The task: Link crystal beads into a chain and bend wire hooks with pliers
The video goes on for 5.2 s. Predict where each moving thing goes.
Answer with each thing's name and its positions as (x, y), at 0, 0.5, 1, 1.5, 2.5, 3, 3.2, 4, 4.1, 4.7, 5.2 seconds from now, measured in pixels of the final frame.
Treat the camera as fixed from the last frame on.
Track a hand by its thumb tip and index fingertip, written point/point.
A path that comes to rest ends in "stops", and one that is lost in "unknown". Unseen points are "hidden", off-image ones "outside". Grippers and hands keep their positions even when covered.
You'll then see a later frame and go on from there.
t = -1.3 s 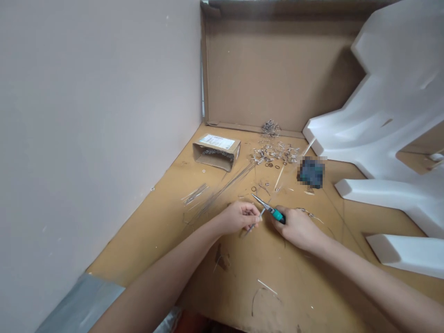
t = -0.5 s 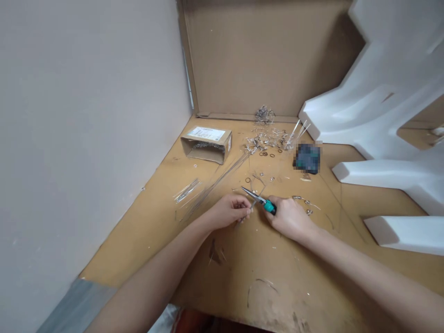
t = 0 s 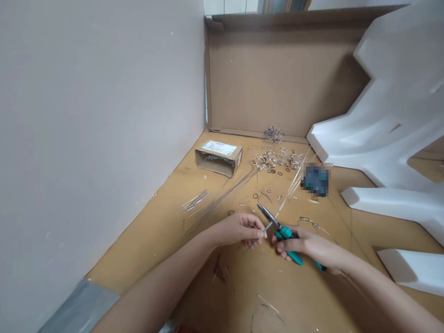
green-handled needle-nose pliers: (284, 232) (286, 228) (285, 231) (280, 237) (280, 236) (279, 235) (279, 233) (276, 229) (275, 230) (277, 236) (261, 239)
bundle of thin silver wires: (269, 225) (269, 226) (266, 224) (265, 225) (266, 227) (266, 227) (266, 226) (262, 227) (261, 227) (258, 212) (259, 210)
left hand: (269, 235)/(264, 237) (268, 236)/(262, 237) (264, 232)/(260, 234) (266, 233)/(261, 234) (265, 235)/(262, 237) (263, 235)/(262, 238) (264, 236)/(262, 238) (262, 233)/(258, 235) (262, 234)/(257, 234) (262, 218)/(257, 220) (264, 219)/(261, 222)
right hand: (281, 248)/(274, 245) (281, 234)/(286, 239) (282, 237)/(282, 237) (277, 245)/(276, 248) (277, 247)/(276, 247) (273, 244)/(278, 250) (275, 242)/(283, 252) (271, 233)/(277, 242) (270, 234)/(276, 243) (278, 238)/(278, 240) (266, 242)/(266, 239)

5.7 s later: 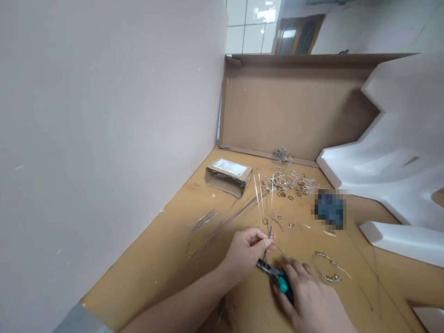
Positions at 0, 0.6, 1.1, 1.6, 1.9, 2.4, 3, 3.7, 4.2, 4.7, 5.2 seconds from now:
green-handled needle-nose pliers: (281, 280) (299, 265) (299, 265) (299, 265) (299, 265) (299, 265) (299, 265) (299, 265) (299, 265) (299, 265) (300, 271)
bundle of thin silver wires: (269, 234) (270, 232) (275, 242) (273, 239) (276, 241) (286, 256) (264, 236) (272, 238) (271, 233) (266, 231) (266, 231)
left hand: (276, 240)/(273, 245) (274, 239)/(273, 243) (278, 248)/(277, 253) (280, 252)/(280, 262) (281, 264)/(277, 273) (286, 274)/(280, 279) (277, 247)/(266, 250) (278, 245)/(279, 249) (276, 243)/(281, 243) (271, 237)/(274, 240) (271, 238)/(273, 241)
right hand: (281, 281)/(279, 274) (280, 263)/(274, 263) (269, 273)/(263, 282) (270, 269)/(265, 276) (273, 269)/(271, 279) (274, 272)/(270, 286) (279, 262)/(272, 284) (275, 275)/(274, 287) (274, 276)/(272, 286) (310, 278)/(309, 255) (317, 288)/(300, 256)

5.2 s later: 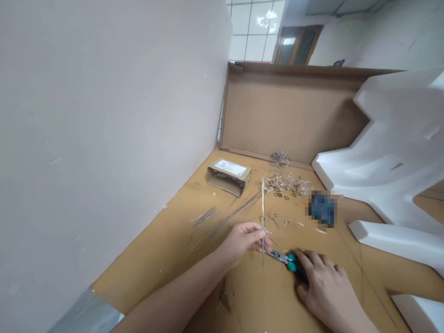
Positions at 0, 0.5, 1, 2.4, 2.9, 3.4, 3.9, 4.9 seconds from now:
green-handled needle-nose pliers: (292, 263) (315, 244) (299, 259) (294, 265) (293, 266) (292, 265) (289, 261) (289, 255)
bundle of thin silver wires: (263, 227) (265, 229) (268, 235) (275, 255) (275, 256) (275, 256) (273, 252) (273, 250)
left hand: (267, 232)/(269, 235) (269, 235)/(271, 239) (272, 244)/(275, 249) (278, 262)/(282, 269) (279, 263)/(282, 272) (277, 265)/(280, 272) (275, 259)/(276, 267) (275, 256)/(277, 264)
right hand: (308, 280)/(293, 252) (320, 253)/(301, 251) (304, 272)/(290, 269) (299, 279)/(286, 277) (289, 279)/(289, 284) (282, 270)/(288, 283) (281, 267)/(281, 274) (289, 265)/(287, 269)

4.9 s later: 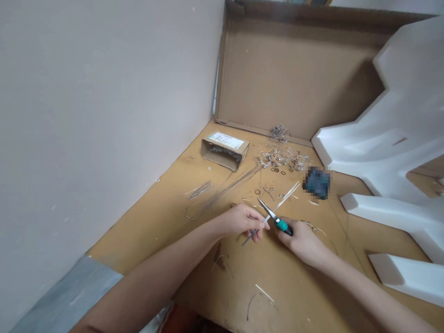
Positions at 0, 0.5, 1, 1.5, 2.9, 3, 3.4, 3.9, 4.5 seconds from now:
green-handled needle-nose pliers: (281, 224) (281, 222) (283, 224) (284, 224) (290, 227) (292, 230) (290, 232) (289, 236) (289, 229)
left hand: (268, 224)/(269, 231) (270, 218)/(272, 225) (271, 220)/(275, 224) (271, 218)/(273, 224) (273, 222)/(275, 227) (275, 226)/(277, 230) (278, 231)/(276, 237) (275, 233)/(277, 238) (276, 226)/(273, 233)
right hand: (280, 232)/(279, 235) (281, 231)/(278, 231) (280, 236)/(280, 239) (281, 234)/(281, 237) (291, 237)/(284, 236) (292, 241)/(283, 241) (290, 243)/(283, 250) (290, 247)/(286, 250) (280, 234)/(285, 243)

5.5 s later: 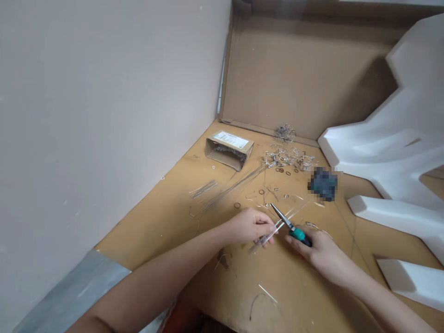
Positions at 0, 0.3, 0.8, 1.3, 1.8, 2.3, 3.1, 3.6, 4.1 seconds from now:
green-handled needle-nose pliers: (297, 233) (297, 233) (305, 230) (304, 231) (302, 234) (296, 232) (285, 266) (297, 256) (322, 248)
bundle of thin silver wires: (279, 226) (280, 227) (287, 223) (285, 225) (284, 225) (280, 224) (272, 225) (268, 213) (273, 223)
left hand: (278, 229)/(275, 238) (269, 220)/(269, 228) (251, 197)/(254, 203) (258, 206)/(259, 205) (283, 231)/(286, 235) (278, 230)/(280, 236) (280, 231)/(269, 234) (273, 210)/(267, 216) (284, 227)/(277, 231)
right hand: (288, 237)/(294, 247) (287, 237)/(296, 248) (295, 233)/(304, 244) (295, 234)/(301, 243) (290, 235)/(292, 245) (287, 233)/(288, 240) (282, 270)/(284, 279) (293, 259)/(292, 246) (274, 244)/(265, 243)

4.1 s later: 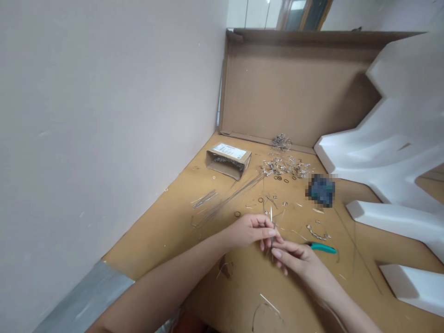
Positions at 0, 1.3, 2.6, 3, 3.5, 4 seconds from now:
green-handled needle-nose pliers: (314, 249) (314, 249) (301, 256) (314, 245) (311, 248) (306, 246)
bundle of thin silver wires: (271, 229) (275, 247) (272, 229) (269, 228) (278, 240) (280, 245)
left hand: (280, 233)/(275, 237) (280, 252)/(274, 252) (278, 233)/(271, 234) (276, 230)/(270, 231) (283, 247)/(278, 249) (284, 251)/(281, 254)
right hand: (273, 251)/(265, 251) (267, 253)/(261, 262) (316, 276)/(300, 241) (327, 261)/(313, 245) (321, 270)/(300, 257) (315, 268)/(298, 260)

